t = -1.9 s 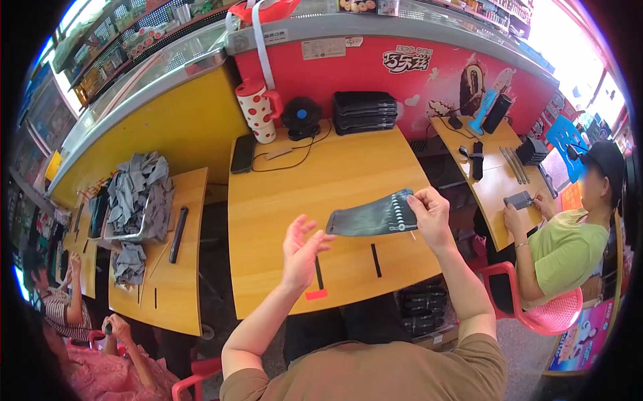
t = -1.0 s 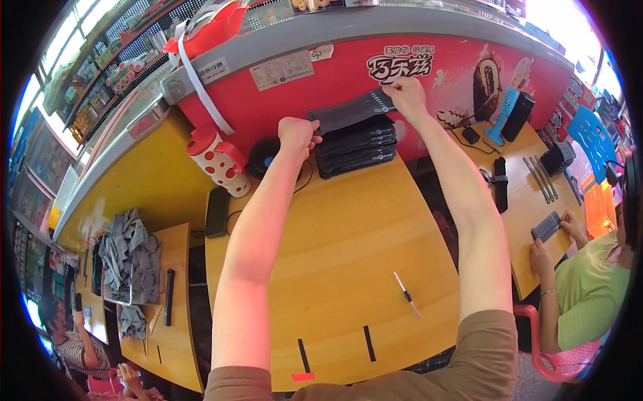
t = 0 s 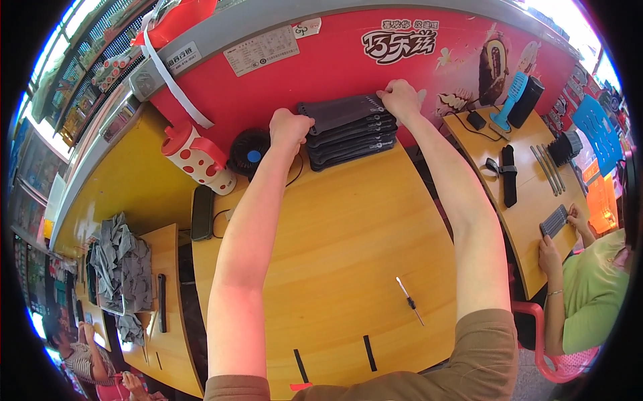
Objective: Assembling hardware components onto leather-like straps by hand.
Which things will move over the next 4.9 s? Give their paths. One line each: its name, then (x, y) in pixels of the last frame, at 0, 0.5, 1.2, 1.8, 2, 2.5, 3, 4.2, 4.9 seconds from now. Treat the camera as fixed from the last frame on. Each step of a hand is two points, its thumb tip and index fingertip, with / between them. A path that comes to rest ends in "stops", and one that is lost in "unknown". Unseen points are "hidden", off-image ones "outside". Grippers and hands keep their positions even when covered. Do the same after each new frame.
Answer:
thin metal hand tool: (410, 302) (410, 302) (410, 302) (410, 302) (410, 302) (410, 302) (410, 302) (404, 271) (350, 400)
stacked bundle of black straps: (162, 303) (162, 303) (162, 303) (162, 303) (162, 303) (162, 303) (170, 289) outside outside
left hand: (312, 120)/(303, 125) (313, 119)/(305, 126) (320, 122)/(301, 118) (352, 135)/(333, 105) (350, 131)/(329, 100) (166, 309)/(163, 310) (180, 304)/(172, 302) (326, 400)/(351, 395) (329, 398)/(344, 390)
right hand: (378, 94)/(385, 95) (379, 90)/(384, 91) (380, 91)/(386, 92) (379, 99)/(381, 102) (383, 95)/(386, 93) (417, 279)/(413, 269) (363, 369)/(344, 372) (408, 273)/(415, 267) outside/(355, 400)

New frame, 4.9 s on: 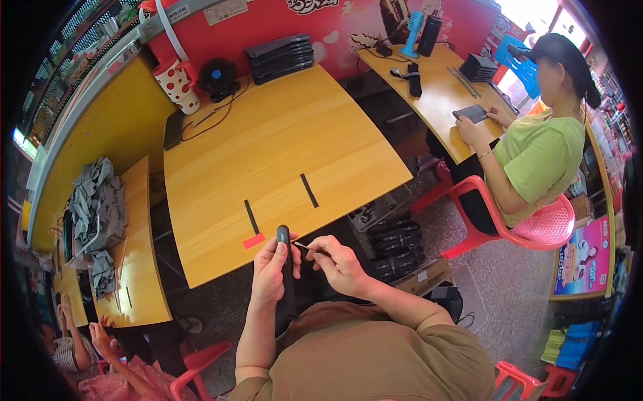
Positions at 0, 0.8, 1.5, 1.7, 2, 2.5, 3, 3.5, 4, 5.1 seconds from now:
thin metal hand tool: (306, 248) (305, 238) (304, 239) (305, 239) (304, 239) (311, 247) (302, 246) (300, 243) (291, 262) (280, 294)
stacked bundle of black straps: (286, 266) (294, 269) (295, 269) (295, 269) (295, 269) (302, 244) (290, 248) (293, 253) (287, 275) (272, 278)
right hand: (316, 254)/(311, 248) (321, 247)/(313, 238) (322, 248)/(314, 238) (322, 250)/(314, 239) (323, 252)/(314, 239) (320, 252)/(314, 239) (317, 248)/(313, 239) (304, 245)/(308, 242) (300, 259)/(298, 259) (299, 281)/(299, 277)

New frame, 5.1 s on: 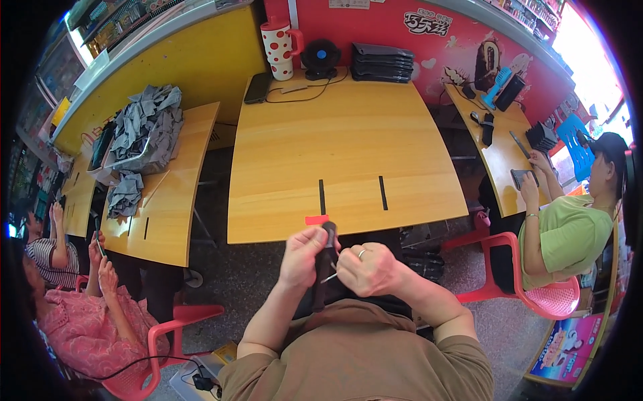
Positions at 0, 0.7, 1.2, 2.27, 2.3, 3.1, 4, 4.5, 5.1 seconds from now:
thin metal hand tool: (331, 278) (373, 124) hidden (362, 223) (362, 224) (360, 228) (363, 230) stops
stacked bundle of black straps: (325, 261) (254, 231) (256, 228) (343, 247) (344, 247) hidden (346, 247) (347, 240) (351, 233)
single black strap: hidden (327, 138) (261, 124) (267, 127) stops
left hand: (323, 231)/(335, 236) (223, 197)/(238, 195) (234, 198)/(247, 195) (342, 212)/(359, 220) (342, 212)/(360, 220) unknown
right hand: (347, 272)/(351, 268) (369, 132)/(377, 142) (276, 148)/(279, 148) (370, 230)/(368, 227) (370, 230)/(368, 227) (366, 236)/(366, 233) (371, 237)/(370, 228) (372, 244)/(372, 228) (372, 247)/(374, 236)

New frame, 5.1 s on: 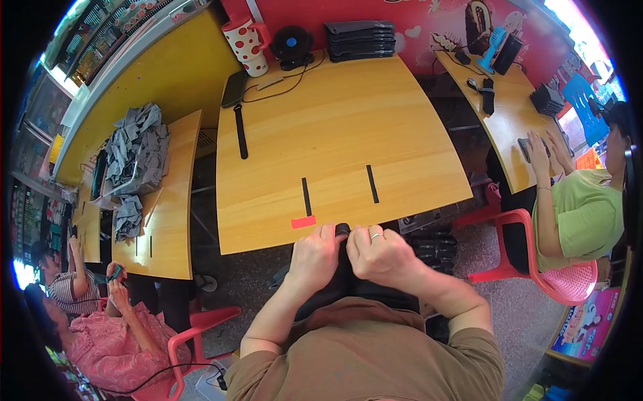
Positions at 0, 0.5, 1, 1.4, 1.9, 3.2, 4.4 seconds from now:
stacked bundle of black straps: (342, 232) (335, 233) (338, 238) (329, 231) (326, 253) (330, 233) (341, 228)
left hand: (344, 239)/(334, 236) (339, 235)/(337, 230) (339, 246)/(336, 237) (340, 233)/(339, 231) (320, 219)/(341, 222) (335, 231)/(343, 232) (339, 233)/(331, 221)
right hand: (364, 245)/(365, 234) (364, 240)/(358, 229) (363, 247)/(360, 236) (365, 241)/(368, 230) (352, 243)/(350, 235) (351, 244)/(349, 235) (353, 249)/(353, 234)

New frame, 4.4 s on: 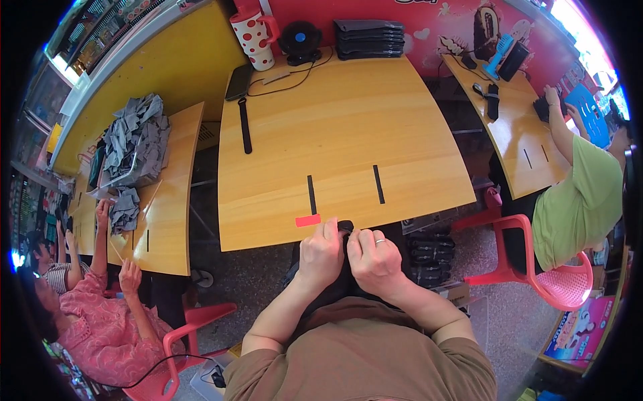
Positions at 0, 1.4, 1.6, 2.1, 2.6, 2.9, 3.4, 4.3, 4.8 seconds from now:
thin metal hand tool: hidden (327, 258) (352, 237) (333, 230) hidden hidden hidden hidden (345, 246)
stacked bundle of black straps: (345, 228) (318, 240) (317, 237) (315, 244) (278, 222) (261, 191) (272, 211) (277, 207) (326, 257)
single black strap: hidden hidden hidden hidden (309, 277) (335, 228) (388, 73) (365, 94) (365, 94)
left hand: (342, 232)/(335, 220) (311, 199)/(323, 202) (308, 196)/(321, 199) (324, 215)/(331, 212) (238, 181)/(253, 181) (209, 178)/(221, 173) (239, 171)/(256, 166) (248, 162)/(266, 162) (317, 205)/(340, 218)
right hand: (357, 249)/(358, 234) (332, 259)/(346, 262) (340, 251)/(356, 239) (328, 236)/(336, 224) (334, 289)/(358, 291) (410, 237)/(435, 240) (426, 70)/(430, 70) (391, 114)/(393, 112) (349, 250)/(346, 244)

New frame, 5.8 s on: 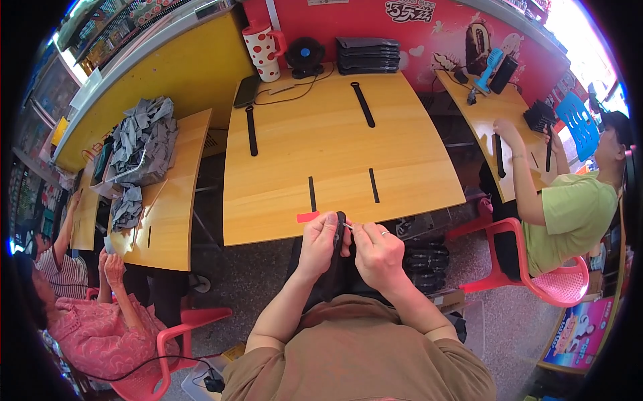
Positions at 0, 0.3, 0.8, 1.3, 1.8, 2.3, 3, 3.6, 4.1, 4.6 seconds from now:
thin metal hand tool: (350, 227) (347, 229) (354, 239) (352, 232) (351, 224) (346, 224) (340, 228) hidden hidden hidden
stacked bundle of black straps: (337, 245) (341, 230) (342, 238) (347, 222) (336, 226) (322, 253) (320, 245) (240, 181) (260, 185) (260, 184)
single black strap: hidden hidden hidden hidden hidden hidden hidden (347, 250) (394, 67) (377, 98)
left hand: (331, 212)/(348, 225) (339, 221)/(346, 233) (347, 244)/(339, 248) (345, 237)/(340, 226) (342, 229)/(344, 210) (337, 217)/(347, 223) (335, 208)/(344, 211) (205, 154)/(216, 152) (242, 145)/(256, 147) (244, 144)/(258, 147)
right hand: (359, 239)/(355, 227) (356, 240)/(356, 226) (369, 242)/(364, 230) (352, 244)/(356, 241) (350, 229)/(361, 226) (347, 227)/(359, 228) (339, 232)/(351, 224) (402, 256)/(411, 261) (416, 70)/(426, 74) (389, 116)/(393, 114)

